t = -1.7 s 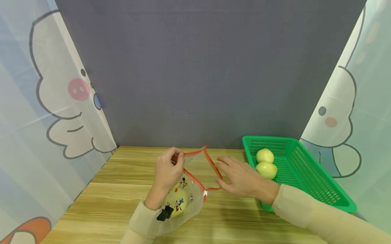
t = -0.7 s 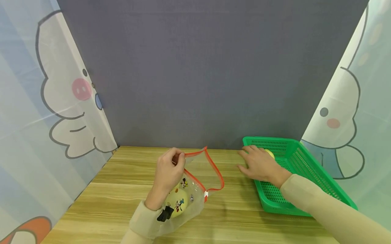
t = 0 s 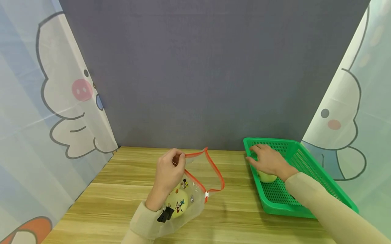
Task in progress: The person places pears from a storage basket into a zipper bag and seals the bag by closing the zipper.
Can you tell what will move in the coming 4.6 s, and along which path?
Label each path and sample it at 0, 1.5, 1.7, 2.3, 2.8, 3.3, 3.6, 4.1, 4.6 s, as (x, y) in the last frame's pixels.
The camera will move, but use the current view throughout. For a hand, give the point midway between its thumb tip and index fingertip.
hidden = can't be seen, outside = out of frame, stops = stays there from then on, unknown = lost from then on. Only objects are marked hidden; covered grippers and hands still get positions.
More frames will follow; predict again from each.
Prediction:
yellow pear: (267, 176) (267, 174) (268, 176) (270, 174) (269, 165) (266, 161) (266, 159) (263, 157) (258, 156)
right hand: (251, 156) (262, 174) (263, 178) (264, 177) (263, 167) (261, 163) (260, 161) (259, 158) (253, 157)

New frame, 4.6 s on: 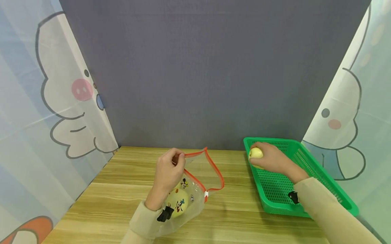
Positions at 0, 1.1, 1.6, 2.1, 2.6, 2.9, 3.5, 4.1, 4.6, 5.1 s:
yellow pear: (258, 157) (240, 164) (234, 167) (227, 168) (218, 168) (215, 170) (213, 171) (196, 203) (193, 205) (192, 206)
right hand: (253, 157) (234, 167) (228, 171) (221, 171) (211, 171) (207, 172) (204, 173) (202, 169) (204, 171) (209, 176)

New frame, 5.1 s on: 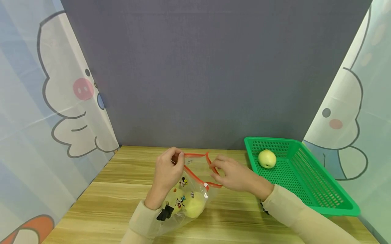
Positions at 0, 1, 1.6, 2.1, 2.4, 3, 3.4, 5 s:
right hand: (210, 176) (224, 172) (234, 160) (242, 154) (245, 149) (250, 143) (255, 144) (264, 163)

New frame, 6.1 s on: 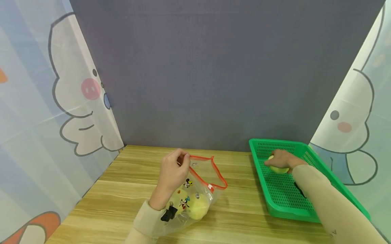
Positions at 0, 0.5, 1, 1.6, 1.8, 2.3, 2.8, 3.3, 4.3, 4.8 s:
yellow pear: (279, 165) (278, 163) (274, 163) (269, 164) (267, 165) (260, 163) (253, 162) (246, 163) (229, 171) (223, 177)
left hand: (188, 160) (189, 160) (188, 160) (189, 160) (189, 161) (193, 163) (197, 165) stops
right hand: (272, 161) (271, 160) (267, 162) (263, 168) (261, 167) (256, 165) (250, 162) (241, 163) (221, 172) (216, 179)

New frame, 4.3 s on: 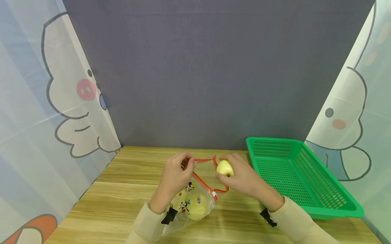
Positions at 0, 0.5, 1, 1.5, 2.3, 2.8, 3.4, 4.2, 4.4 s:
clear zipper bag with red seal: (194, 195) (194, 195) (194, 195) (193, 195) (193, 194) (192, 194) (193, 194) (185, 186) (185, 188)
yellow pear: (225, 169) (220, 175) (214, 175) (200, 179) (192, 186) (192, 186) (193, 188) (191, 184) (190, 183)
left hand: (193, 164) (193, 164) (193, 164) (192, 163) (192, 163) (192, 163) (195, 165) (209, 197) (216, 207)
right hand: (218, 171) (213, 178) (206, 175) (205, 171) (208, 163) stops

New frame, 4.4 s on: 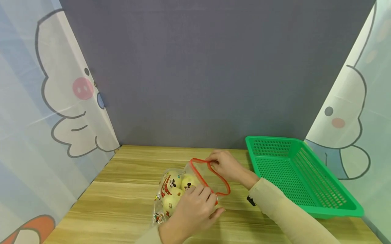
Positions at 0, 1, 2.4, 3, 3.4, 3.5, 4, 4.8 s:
clear zipper bag with red seal: (185, 188) (194, 179) (208, 174) (216, 173) stops
yellow pear: hidden hidden (197, 182) (206, 178) stops
yellow pear: (190, 183) hidden (221, 187) (230, 181) stops
left hand: (216, 208) (196, 178) (168, 146) (174, 142) stops
right hand: (207, 165) (217, 162) (249, 147) (262, 144) stops

